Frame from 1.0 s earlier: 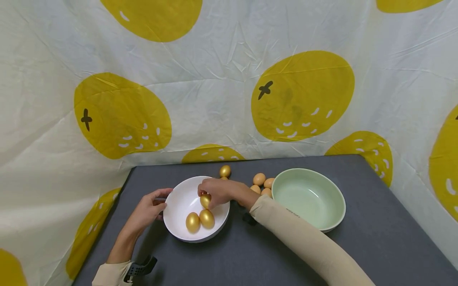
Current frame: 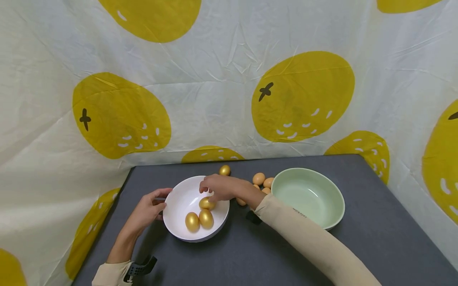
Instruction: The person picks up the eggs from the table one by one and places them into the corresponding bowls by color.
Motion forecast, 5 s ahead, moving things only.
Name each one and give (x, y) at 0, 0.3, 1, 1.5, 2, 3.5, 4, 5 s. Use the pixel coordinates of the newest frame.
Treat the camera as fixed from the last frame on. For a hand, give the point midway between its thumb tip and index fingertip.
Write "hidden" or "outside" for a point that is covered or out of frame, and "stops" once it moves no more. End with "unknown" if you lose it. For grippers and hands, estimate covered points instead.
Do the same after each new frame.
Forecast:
right hand: (209, 198) (212, 193) (220, 183) (226, 182) (229, 188) (232, 195) (232, 192) (232, 185)

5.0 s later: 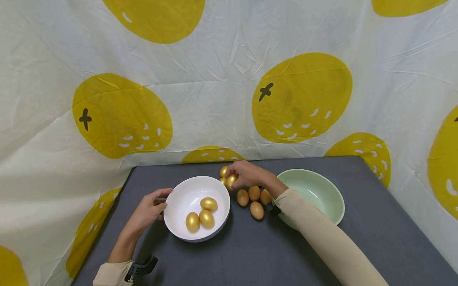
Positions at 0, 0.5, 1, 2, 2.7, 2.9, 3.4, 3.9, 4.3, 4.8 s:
golden egg: (232, 182) (230, 181) (228, 178) (220, 182) (217, 191) (217, 193) (215, 198) (213, 201) (213, 204) (213, 207)
right hand: (232, 185) (231, 183) (229, 179) (222, 183) (219, 193) (218, 195) (217, 200) (215, 203) (216, 205) (216, 208)

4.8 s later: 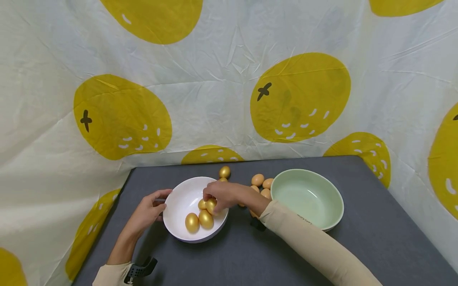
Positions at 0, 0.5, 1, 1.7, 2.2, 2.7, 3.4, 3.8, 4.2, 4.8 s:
right hand: (215, 207) (216, 204) (214, 188) (218, 171) (220, 174) (220, 180) (225, 184) (227, 185) (227, 185) (230, 190)

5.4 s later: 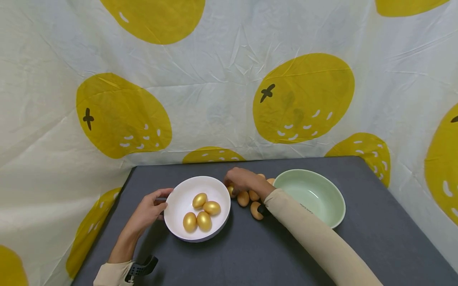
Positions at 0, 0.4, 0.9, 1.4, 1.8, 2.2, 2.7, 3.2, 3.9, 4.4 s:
golden egg: (231, 191) (232, 187) (232, 179) (233, 177) (233, 177) (231, 179) (227, 184) (221, 195) (217, 209) (216, 214)
right hand: (233, 193) (233, 190) (233, 182) (233, 179) (234, 179) (232, 181) (227, 187) (222, 198) (218, 213) (219, 219)

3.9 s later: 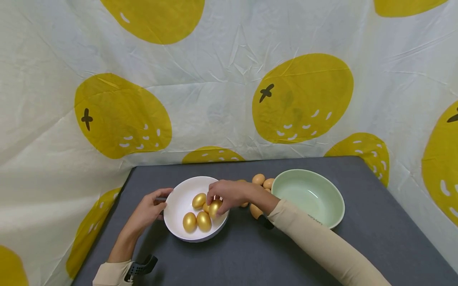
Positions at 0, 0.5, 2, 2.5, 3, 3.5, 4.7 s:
golden egg: (216, 209) (216, 214) (213, 220) stops
right hand: (218, 213) (218, 219) (232, 181) (237, 182) (241, 185) (242, 187) (238, 182)

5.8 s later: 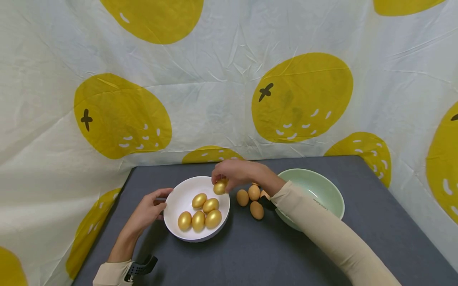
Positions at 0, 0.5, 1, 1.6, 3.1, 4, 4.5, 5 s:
golden egg: (221, 187) (217, 195) (216, 200) (216, 202) (212, 202) stops
left hand: (175, 198) (174, 197) (174, 197) (174, 197) (174, 195) (184, 182) (206, 183) (228, 192)
right hand: (224, 190) (222, 198) (221, 203) (221, 204) (234, 182) (290, 169) (320, 171) (325, 176)

